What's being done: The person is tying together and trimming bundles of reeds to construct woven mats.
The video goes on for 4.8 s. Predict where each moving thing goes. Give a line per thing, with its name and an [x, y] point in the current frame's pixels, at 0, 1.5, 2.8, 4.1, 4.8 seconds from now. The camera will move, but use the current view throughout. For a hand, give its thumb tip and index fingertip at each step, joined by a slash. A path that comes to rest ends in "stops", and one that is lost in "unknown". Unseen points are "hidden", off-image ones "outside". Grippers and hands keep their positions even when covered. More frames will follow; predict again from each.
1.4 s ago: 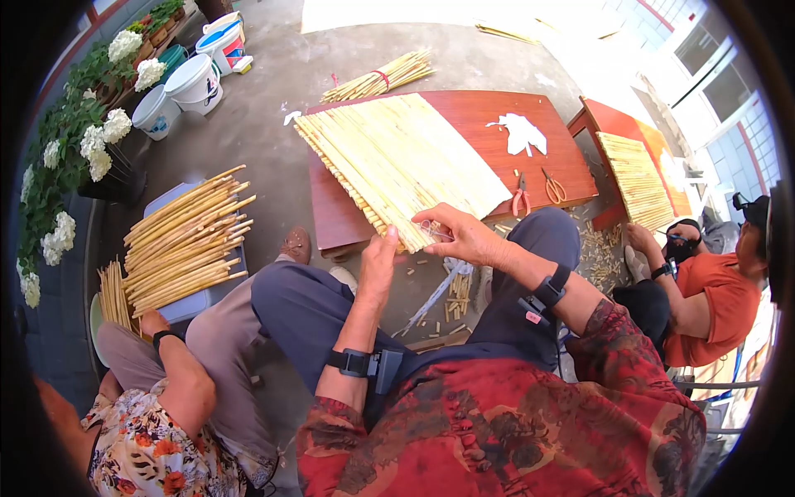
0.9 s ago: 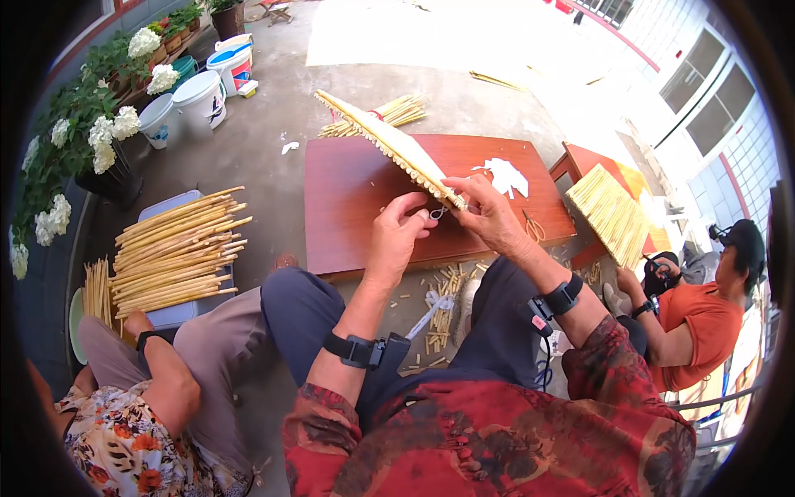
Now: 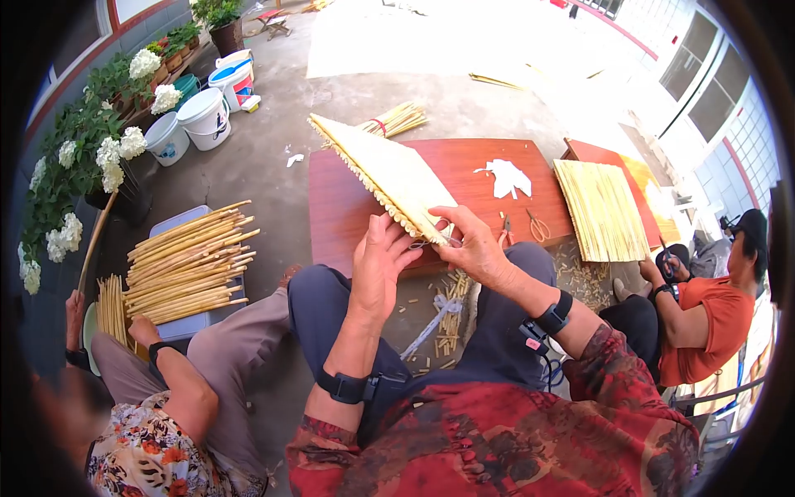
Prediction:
woven reed mat: [388, 174] [392, 228] [412, 220] [410, 217] [415, 212]
needle with white thread: hidden hidden [417, 244] [447, 217] [492, 257]
left hand: [379, 221]/[396, 211] [393, 308]/[378, 301] [398, 303]/[379, 296] [381, 301]/[371, 293] [364, 277]/[358, 267]
right hand: [438, 254]/[432, 217] [412, 307]/[415, 312] [386, 261]/[384, 283] [423, 241]/[422, 247] [504, 264]/[501, 264]

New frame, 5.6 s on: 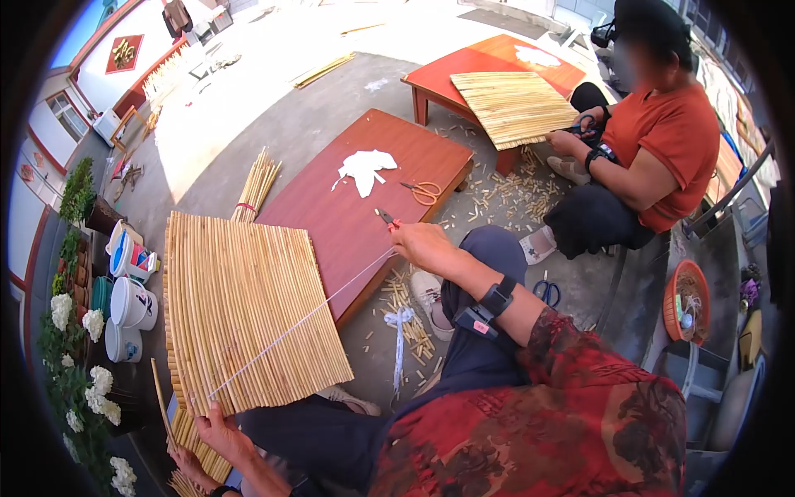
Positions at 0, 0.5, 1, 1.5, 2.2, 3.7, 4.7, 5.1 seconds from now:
woven reed mat: [246, 311] [257, 338] [254, 347] [246, 343] [245, 340] [237, 339] [274, 312] [278, 308]
needle with white thread: [373, 263] [401, 214] [422, 233] [312, 317] [255, 417] [253, 417] hidden hidden
left hand: [211, 409]/[199, 397] [244, 421]/[227, 409] [249, 424]/[230, 413] [261, 426]/[238, 413] [263, 430]/[248, 419] [264, 426]/[249, 416] [322, 369]/[277, 349] [323, 374]/[278, 349]
right hand: [395, 245]/[400, 245] [437, 185]/[434, 180] [449, 201]/[450, 206] [297, 305]/[282, 297] [276, 413]/[258, 411] [276, 408]/[268, 405] [345, 357]/[328, 356] [354, 355]/[334, 352]

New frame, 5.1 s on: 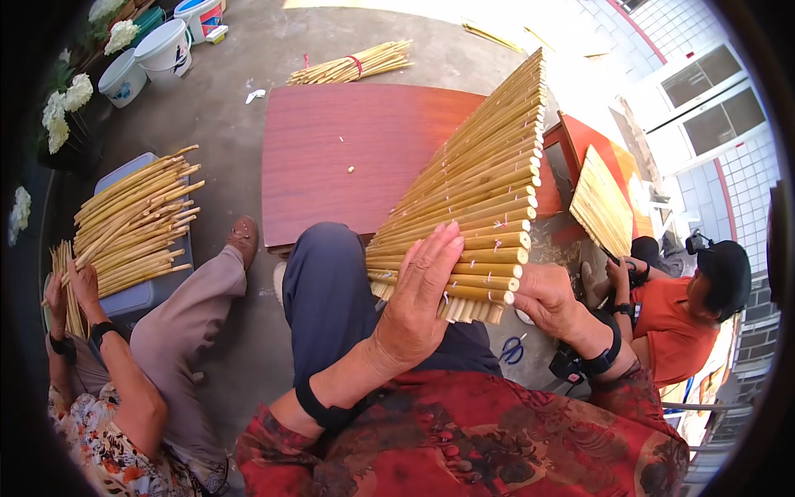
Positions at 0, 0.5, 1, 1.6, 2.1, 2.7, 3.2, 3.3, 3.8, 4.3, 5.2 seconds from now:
woven reed mat: [475, 199] [469, 199] [473, 200] [470, 199] [468, 194] [467, 193] [467, 186] [470, 180] [472, 168] [458, 162] [448, 149]
needle with white thread: hidden hidden hidden hidden hidden hidden hidden hidden [461, 301] [433, 284] [435, 263]
right hand: [502, 300]/[497, 285] [492, 297]/[485, 281] [490, 298]/[484, 283] [482, 294]/[476, 281] [477, 293]/[469, 279] [472, 295]/[459, 276] [464, 285]/[445, 251] [472, 284]/[453, 247] [481, 274]/[483, 270] [471, 279]/[472, 262] [506, 216]/[488, 202]

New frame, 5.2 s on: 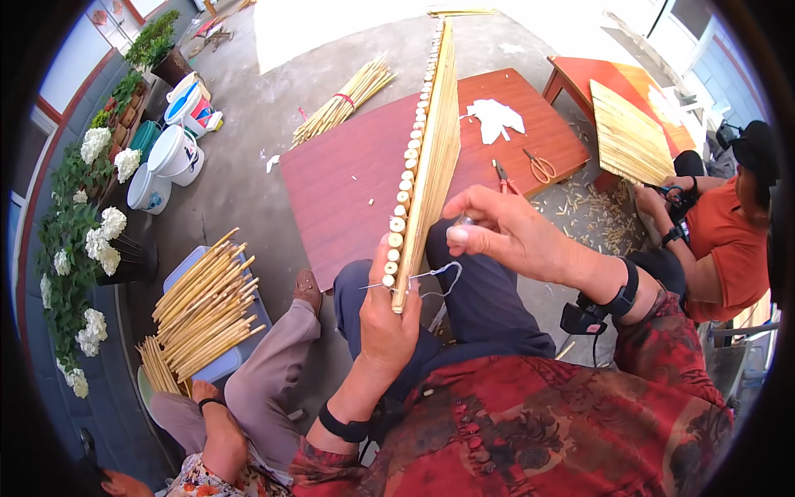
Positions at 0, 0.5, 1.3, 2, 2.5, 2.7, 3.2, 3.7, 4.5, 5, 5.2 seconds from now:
woven reed mat: [429, 162] [414, 189] [385, 204] stops
red-handled pliers: [503, 179] [503, 179] [503, 179] [503, 179] [506, 183] [503, 184] [530, 177] [486, 307] [476, 294] [471, 290] [471, 289]
left hand: [410, 294]/[391, 253] [440, 266]/[448, 230] [430, 275]/[435, 253] [419, 305]/[418, 302] [421, 289]/[425, 289] [423, 288]/[429, 285] [436, 292]/[438, 292] [475, 316]/[480, 308] [470, 300]/[475, 300] [468, 296]/[473, 294] [467, 300]/[469, 291]
right hand: [455, 226]/[449, 212] [481, 192]/[467, 174] [449, 231]/[447, 225] [478, 228]/[480, 222] [513, 195]/[518, 187] [512, 198]/[513, 191] [541, 185]/[542, 188] [490, 296]/[492, 302] [481, 290]/[484, 292] [477, 300]/[479, 285] [477, 303]/[480, 288]

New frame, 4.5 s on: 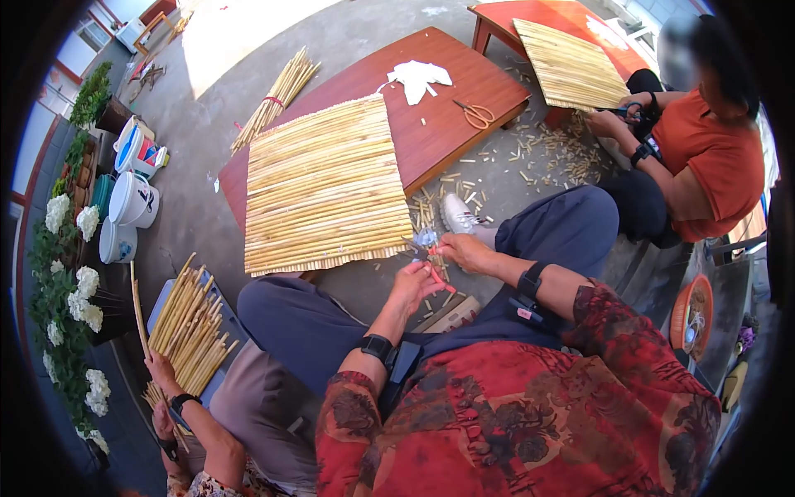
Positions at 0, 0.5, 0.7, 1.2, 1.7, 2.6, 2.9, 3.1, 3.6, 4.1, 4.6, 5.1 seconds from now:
woven reed mat: [323, 189] [323, 189] [323, 189] [321, 191] [313, 199] [318, 188] [309, 191] [308, 189] [313, 174] [338, 166] [341, 162] [342, 200]
red-handled pliers: [430, 258] [424, 253] [425, 252] [418, 243] [395, 249] [394, 289] [406, 232] [407, 252] [416, 202] [451, 194] [457, 173] [458, 156]
left hand: [429, 265]/[435, 264] [427, 262]/[433, 259] [427, 266]/[429, 257] [369, 254]/[378, 253] [363, 258]/[366, 262] [335, 273]/[344, 270] [337, 262]/[341, 259] [337, 261]/[342, 258] [353, 243]/[360, 239] [399, 227]/[406, 229] [272, 222]/[273, 229] [340, 299]/[346, 308]
right hand: [437, 253]/[443, 254] [437, 264]/[436, 247] [438, 267]/[439, 251] [431, 248]/[433, 240] [408, 250]/[413, 240] [390, 288]/[388, 274] [405, 246]/[405, 230] [408, 256]/[405, 242] [409, 225]/[414, 223] [432, 201]/[427, 201] [441, 185]/[437, 188] [448, 167]/[444, 169]

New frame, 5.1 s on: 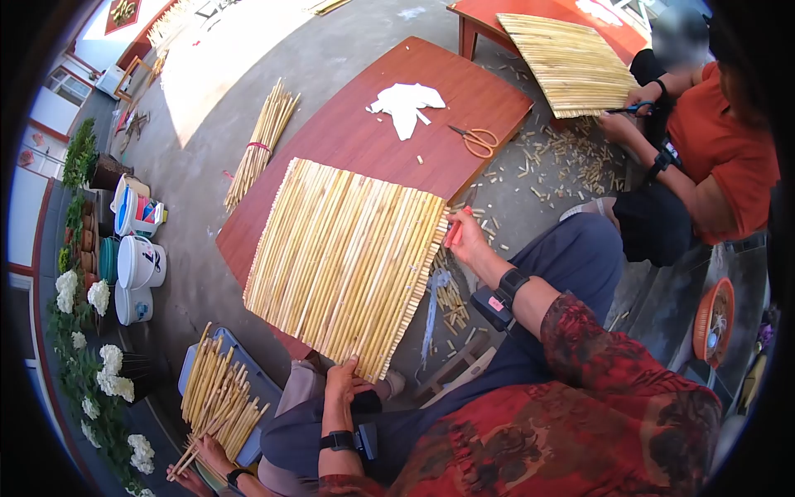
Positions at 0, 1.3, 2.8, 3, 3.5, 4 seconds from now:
woven reed mat: [345, 263] [349, 293] [349, 280] stops
red-handled pliers: [460, 219] [457, 238] [448, 251] stops
left hand: [359, 360]/[367, 365] [365, 379]/[372, 381] [452, 267]/[457, 265] stops
right hand: [452, 214]/[448, 215] [445, 232]/[442, 233] [453, 258]/[456, 259] [451, 257]/[454, 257] [438, 261]/[452, 256] [440, 259]/[454, 252]

